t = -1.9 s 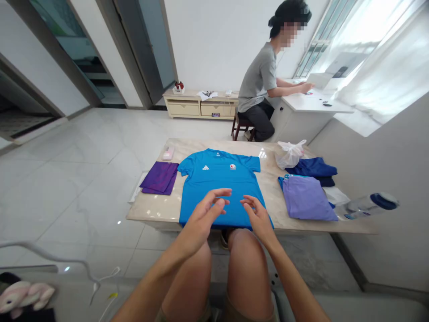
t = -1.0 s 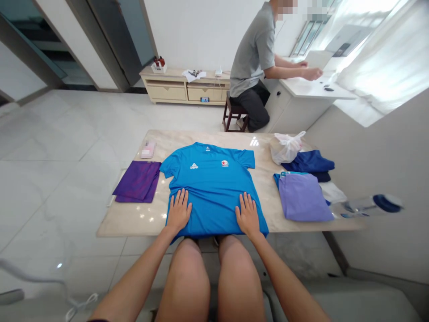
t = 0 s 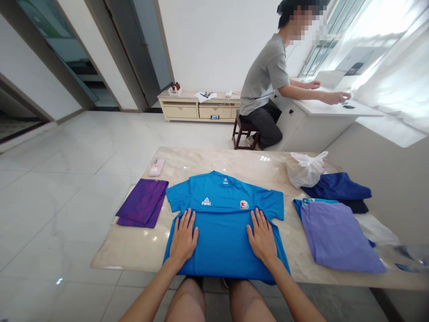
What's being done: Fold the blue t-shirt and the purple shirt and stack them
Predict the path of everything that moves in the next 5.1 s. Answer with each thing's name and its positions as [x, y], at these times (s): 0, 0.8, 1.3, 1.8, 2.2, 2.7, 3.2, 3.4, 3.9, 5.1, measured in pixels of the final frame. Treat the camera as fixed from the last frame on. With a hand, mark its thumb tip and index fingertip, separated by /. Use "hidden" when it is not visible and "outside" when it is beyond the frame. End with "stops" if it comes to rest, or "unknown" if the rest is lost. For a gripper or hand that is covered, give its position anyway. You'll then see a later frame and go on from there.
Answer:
left hand: [196, 227]/[196, 212] [179, 202]/[169, 200] [175, 197]/[172, 199] [178, 207]/[173, 208] [175, 197]/[172, 194] [199, 217]/[201, 207] [198, 194]/[195, 196] [200, 193]/[196, 189] [201, 192]/[195, 192] [200, 196]/[197, 195]
right hand: [249, 225]/[250, 210] [273, 200]/[285, 202] [281, 198]/[285, 200] [280, 202]/[283, 207] [281, 202]/[280, 202] [254, 210]/[252, 206] [242, 190]/[243, 190] [244, 195]/[246, 187] [250, 191]/[250, 192] [243, 197]/[246, 197]

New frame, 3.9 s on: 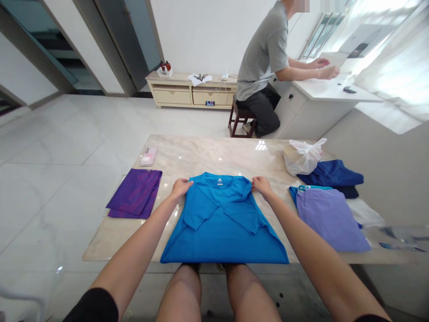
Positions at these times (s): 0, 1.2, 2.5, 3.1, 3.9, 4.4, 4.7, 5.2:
blue t-shirt: [223, 221] [222, 220] [223, 192] stops
left hand: [196, 182]/[191, 181] [196, 186]/[193, 184] outside outside outside stops
right hand: [247, 180]/[247, 181] [239, 185]/[242, 186] outside outside outside outside unknown

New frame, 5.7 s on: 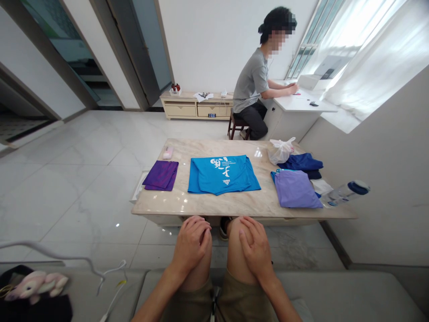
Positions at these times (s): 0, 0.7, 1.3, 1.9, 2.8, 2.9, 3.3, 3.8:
left hand: [207, 229]/[213, 229] [207, 229]/[212, 230] [215, 232]/[221, 233] [214, 230]/[219, 232] [213, 230]/[216, 232] [213, 231]/[217, 232] [212, 228]/[215, 230] [219, 230]/[222, 231]
right hand: [242, 230]/[240, 220] [242, 230]/[239, 220] [249, 234]/[244, 222] [249, 233]/[244, 222] [248, 233]/[244, 222] [248, 233]/[243, 222] [250, 234]/[245, 222] [252, 234]/[246, 222]

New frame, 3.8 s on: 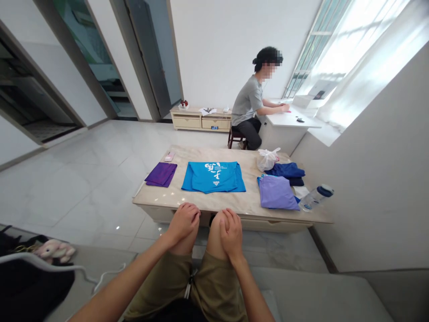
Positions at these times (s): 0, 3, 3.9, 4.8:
blue t-shirt: [213, 177] [206, 175] [204, 182] [204, 190]
left hand: [198, 213]/[201, 215] [225, 184]/[225, 183] [198, 182]/[200, 182] unknown
right hand: [224, 218]/[222, 209] [228, 178]/[227, 184] [214, 165]/[214, 168] [215, 190]/[219, 189]

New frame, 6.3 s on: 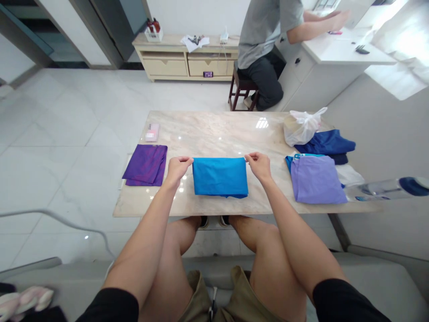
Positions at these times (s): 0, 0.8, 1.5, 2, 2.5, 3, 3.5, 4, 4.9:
blue t-shirt: [220, 177] [218, 178] [378, 260] [345, 172] [323, 184] stops
left hand: [194, 160]/[191, 160] [197, 161]/[198, 161] [234, 172]/[232, 171] [233, 168]/[230, 168] [227, 196]/[223, 197] [182, 257]/[190, 242] [177, 258]/[188, 246] [181, 253]/[192, 243] [160, 268]/[170, 251]
right hand: [246, 156]/[246, 158] [231, 174]/[240, 178] outside/[428, 263] [378, 193]/[379, 198] [312, 252]/[308, 242] [261, 244]/[252, 236] [263, 255]/[254, 242] [257, 251]/[249, 239] [254, 295]/[261, 267]

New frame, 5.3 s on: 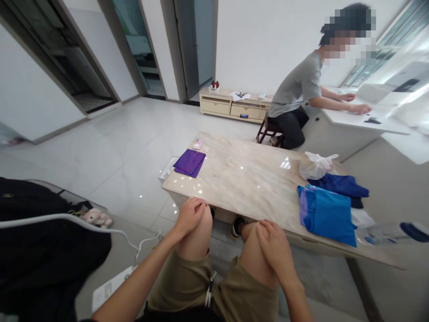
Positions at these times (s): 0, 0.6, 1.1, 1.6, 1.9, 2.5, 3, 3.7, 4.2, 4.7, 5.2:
dark purple shirt: [190, 163] [190, 161] [198, 160] [223, 176] [215, 182] [212, 179] [238, 185] [250, 178] [241, 165] [249, 162] [245, 194]
left hand: [203, 204]/[207, 206] [193, 172]/[191, 169] [191, 141]/[193, 141] [179, 112]/[181, 115] [206, 130]/[204, 135] [150, 120]/[146, 125] [208, 153]/[199, 149] [204, 157]/[197, 156] [202, 133]/[203, 134] [212, 166]/[216, 163] [215, 190]/[217, 184]

